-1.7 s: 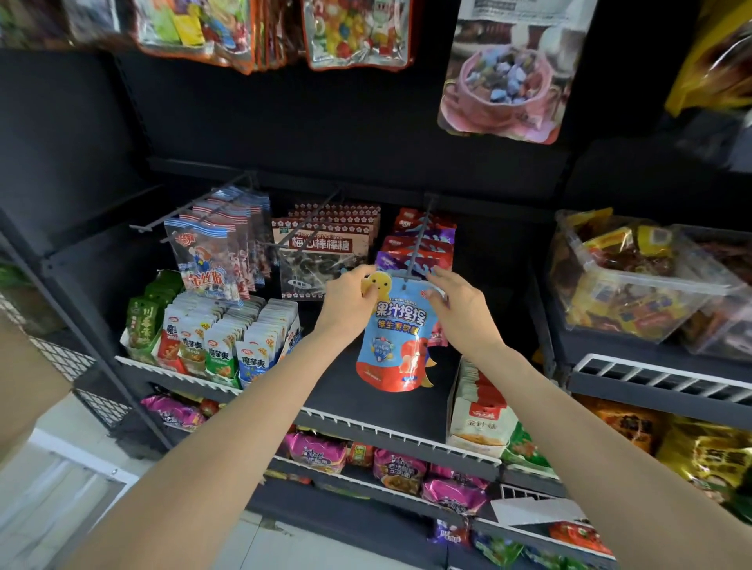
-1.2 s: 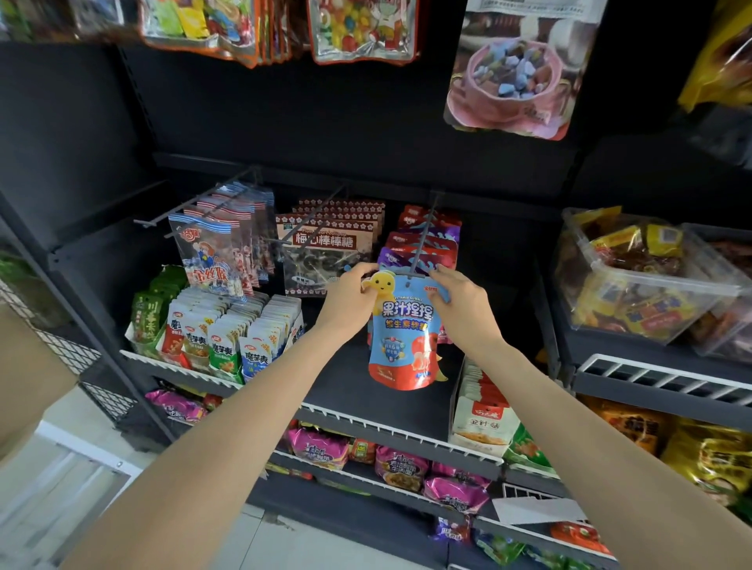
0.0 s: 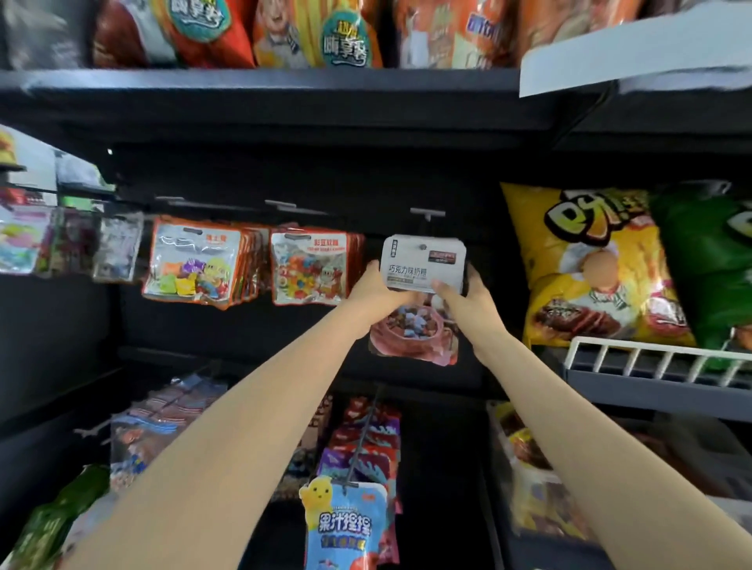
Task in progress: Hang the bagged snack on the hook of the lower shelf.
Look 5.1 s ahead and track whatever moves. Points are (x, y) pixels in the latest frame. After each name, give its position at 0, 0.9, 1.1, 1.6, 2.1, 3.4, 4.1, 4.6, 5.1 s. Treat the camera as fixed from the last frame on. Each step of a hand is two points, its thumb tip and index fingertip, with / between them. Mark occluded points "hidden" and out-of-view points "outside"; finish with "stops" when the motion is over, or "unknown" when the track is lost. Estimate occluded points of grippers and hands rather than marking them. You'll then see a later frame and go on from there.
red-edged jelly bean bag: (310, 268) (310, 268) (310, 268) (310, 268) (315, 267) (326, 273) (314, 270) (330, 265) (330, 265)
orange-edged fruit chew bag: (194, 263) (194, 263) (194, 263) (194, 263) (194, 263) (194, 263) (194, 263) (222, 269) (237, 270)
left hand: (432, 302)/(414, 273) (418, 273)/(391, 235) (416, 269)/(387, 229) (356, 270)/(355, 255) (315, 273)/(278, 230) (325, 273)/(324, 225) (292, 241)/(299, 220) (188, 261)/(174, 217) (199, 287)/(192, 206)
right hand: (434, 280)/(461, 259) (432, 264)/(457, 241) (433, 264)/(463, 237) (395, 286)/(392, 271) (324, 265)/(346, 214) (317, 261)/(320, 246) (315, 237)/(313, 223) (208, 250)/(213, 215) (188, 272)/(222, 223)

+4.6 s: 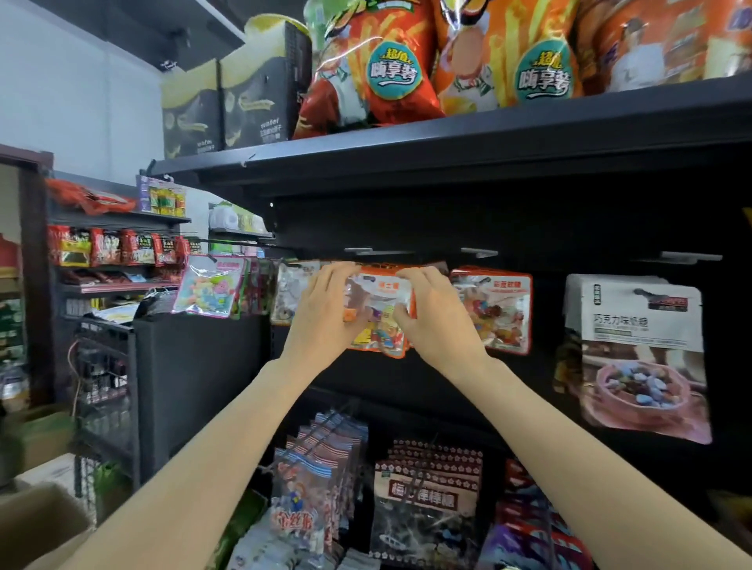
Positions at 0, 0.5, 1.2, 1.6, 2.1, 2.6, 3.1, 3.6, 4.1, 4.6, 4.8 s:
orange-edged fruit chew bag: (378, 313) (386, 312) (389, 316) (390, 315) (381, 314) (402, 309) stops
brown-edged stone candy bag: (291, 293) (291, 293) (291, 293) (291, 293) (291, 293) (298, 293) (312, 296) (312, 293) (303, 289) (309, 292) (309, 292)
left hand: (368, 309)/(357, 266) (370, 333)/(363, 253) (374, 255)/(375, 269) (375, 258)/(376, 272) (362, 277)/(368, 253) (274, 299)/(267, 274) (297, 314)/(293, 252) (297, 313)/(302, 245) (293, 307)/(293, 245) (199, 285)/(193, 268) (190, 295)/(171, 253)
right hand: (395, 300)/(397, 264) (363, 319)/(389, 268) (402, 259)/(407, 264) (402, 262)/(405, 272) (383, 282)/(385, 265) (298, 304)/(301, 288) (300, 300)/(313, 253) (299, 301)/(316, 261) (293, 297)/(302, 250) (228, 291)/(234, 279) (206, 290)/(214, 258)

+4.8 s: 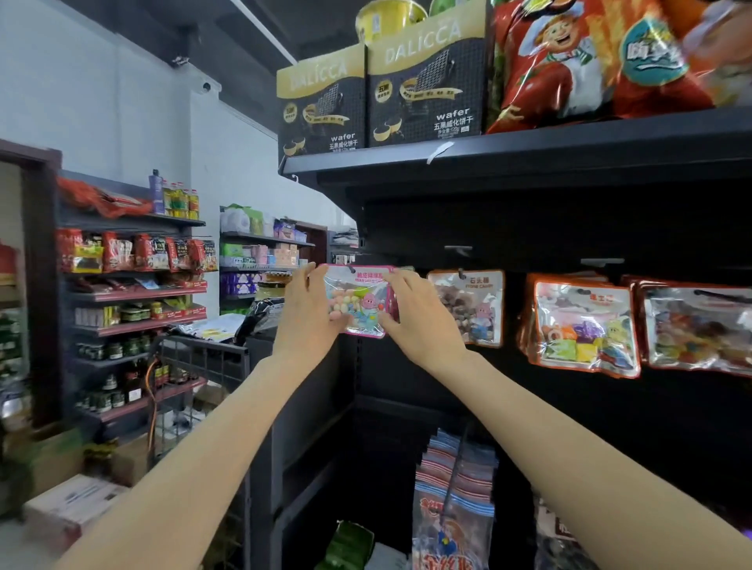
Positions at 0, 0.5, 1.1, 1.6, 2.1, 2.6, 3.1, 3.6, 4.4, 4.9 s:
left hand: (349, 312)/(324, 263) (362, 327)/(348, 256) (337, 272)/(344, 251) (343, 262)/(348, 255) (310, 320)/(312, 303) outside outside outside outside outside
right hand: (380, 307)/(383, 270) (362, 302)/(372, 257) (355, 282)/(367, 260) (367, 272)/(376, 253) (335, 327)/(330, 314) (152, 555)/(141, 550) outside outside outside outside

